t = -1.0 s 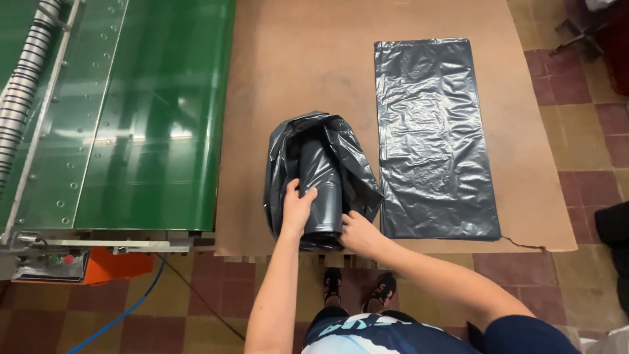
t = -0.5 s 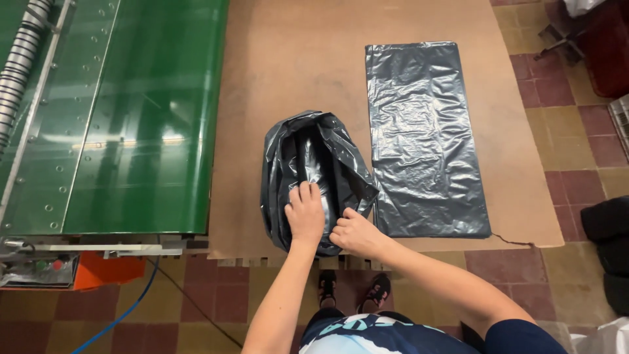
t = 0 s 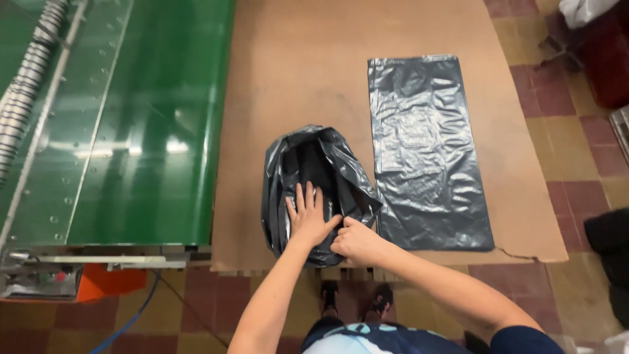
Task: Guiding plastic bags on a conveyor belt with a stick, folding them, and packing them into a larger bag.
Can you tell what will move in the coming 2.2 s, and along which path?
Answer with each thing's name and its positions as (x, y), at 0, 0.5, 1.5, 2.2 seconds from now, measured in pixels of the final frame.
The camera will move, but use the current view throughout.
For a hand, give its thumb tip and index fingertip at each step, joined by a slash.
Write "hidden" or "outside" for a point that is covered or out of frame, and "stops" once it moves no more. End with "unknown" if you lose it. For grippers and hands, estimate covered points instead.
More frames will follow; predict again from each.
folded bundle of black plastic bags: (311, 194) hidden hidden (315, 214)
left hand: (340, 218)/(319, 191) (328, 165)/(312, 143) (322, 210)/(315, 176) (321, 244)/(319, 205)
right hand: (339, 255)/(342, 250) (310, 150)/(311, 126) (317, 200)/(307, 181) (345, 243)/(343, 243)

